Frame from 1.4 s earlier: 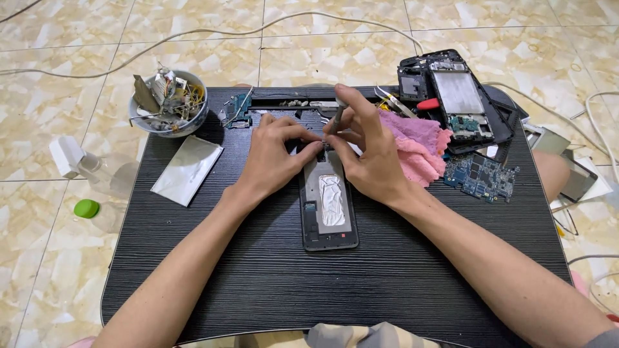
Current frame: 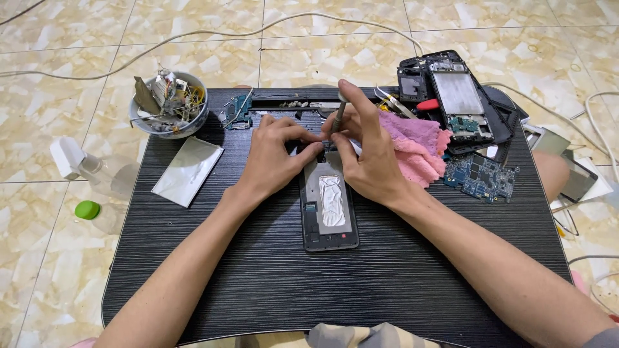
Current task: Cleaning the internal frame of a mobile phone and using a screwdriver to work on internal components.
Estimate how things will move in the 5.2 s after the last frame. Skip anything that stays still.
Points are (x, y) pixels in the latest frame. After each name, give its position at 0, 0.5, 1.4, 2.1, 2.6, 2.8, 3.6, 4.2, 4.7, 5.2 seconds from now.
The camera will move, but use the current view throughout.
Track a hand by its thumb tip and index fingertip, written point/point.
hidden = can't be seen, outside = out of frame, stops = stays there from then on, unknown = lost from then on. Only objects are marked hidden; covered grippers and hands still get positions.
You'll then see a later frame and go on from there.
right hand: (334, 132)/(344, 79) (330, 137)/(343, 80) (324, 135)/(340, 79) (329, 133)/(341, 81) (330, 133)/(339, 80) (321, 133)/(341, 76) (327, 140)/(349, 75) stops

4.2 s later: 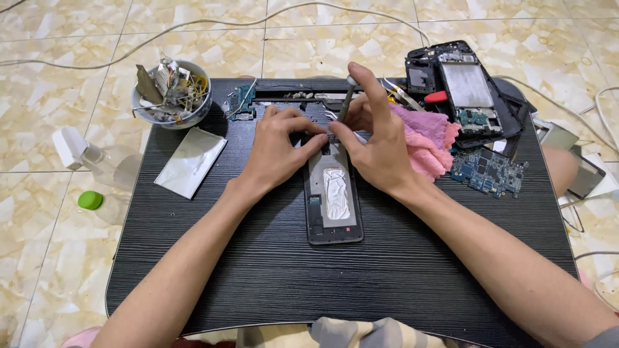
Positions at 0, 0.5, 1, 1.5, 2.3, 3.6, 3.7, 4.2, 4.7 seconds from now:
grey precision screwdriver: (346, 103) (342, 111) (343, 108) (344, 107) (346, 103) (351, 100) (350, 103) (348, 105) (359, 99)
right hand: (333, 128)/(353, 67) (336, 129)/(348, 68) (333, 131)/(350, 66) (328, 129)/(355, 66) (331, 125)/(356, 63) (339, 127)/(363, 61) (343, 130)/(361, 64) (345, 131)/(357, 68) (347, 122)/(374, 55)

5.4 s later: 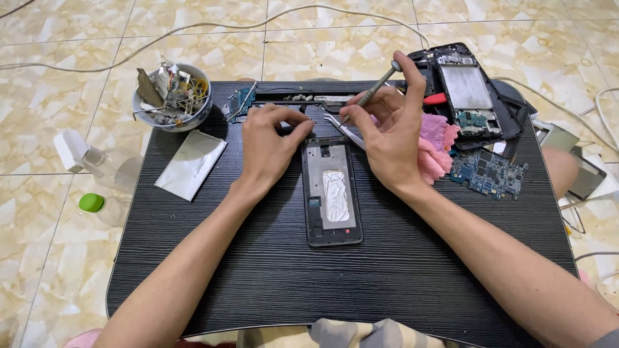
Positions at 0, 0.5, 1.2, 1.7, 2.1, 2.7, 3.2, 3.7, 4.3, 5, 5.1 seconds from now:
grey precision screwdriver: (370, 93) (367, 96) (354, 113) (350, 116) (341, 126) (341, 126) (339, 131) (343, 132) (340, 131) (340, 132) (344, 124)
left hand: (310, 126)/(306, 123) (307, 126)/(308, 115) (328, 140)/(322, 138) stops
right hand: (351, 112)/(396, 54) (350, 114)/(387, 57) (341, 131)/(366, 74) (336, 133)/(361, 75) (328, 141)/(342, 94) (334, 140)/(348, 88) (334, 145)/(341, 94) (330, 142)/(346, 94) (335, 143)/(344, 93) (325, 145)/(340, 93) (334, 141)/(348, 87)

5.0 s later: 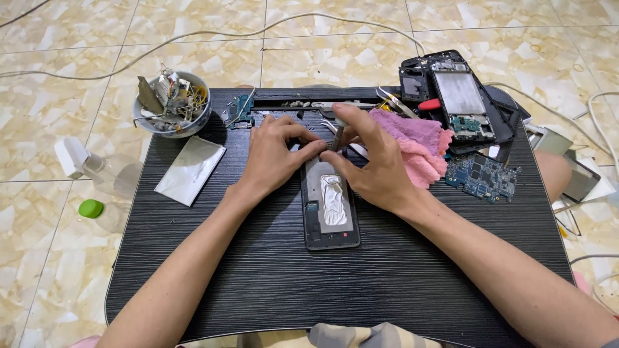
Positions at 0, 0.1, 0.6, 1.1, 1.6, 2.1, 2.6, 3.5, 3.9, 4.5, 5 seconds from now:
grey precision screwdriver: (338, 138) (341, 131) (343, 129) (340, 133) (345, 130) (343, 130) (342, 129) (343, 126) (347, 123) (368, 108) (375, 107)
left hand: (323, 143)/(319, 142) (323, 143)/(319, 141) (323, 143)/(319, 141) (322, 143)/(319, 141) (322, 144)/(320, 142) (322, 144)/(318, 141) (323, 144)/(319, 142) (321, 143)/(319, 142) (321, 143)/(319, 140) (333, 163)/(329, 153) (308, 128)/(305, 127)
right hand: (322, 151)/(337, 101) (332, 147)/(345, 95) (335, 144)/(351, 91) (333, 149)/(344, 95) (336, 146)/(352, 89) (335, 147)/(350, 89) (330, 147)/(348, 89) (335, 145)/(354, 87) (336, 144)/(360, 83) (351, 134)/(389, 72) (357, 126)/(401, 69)

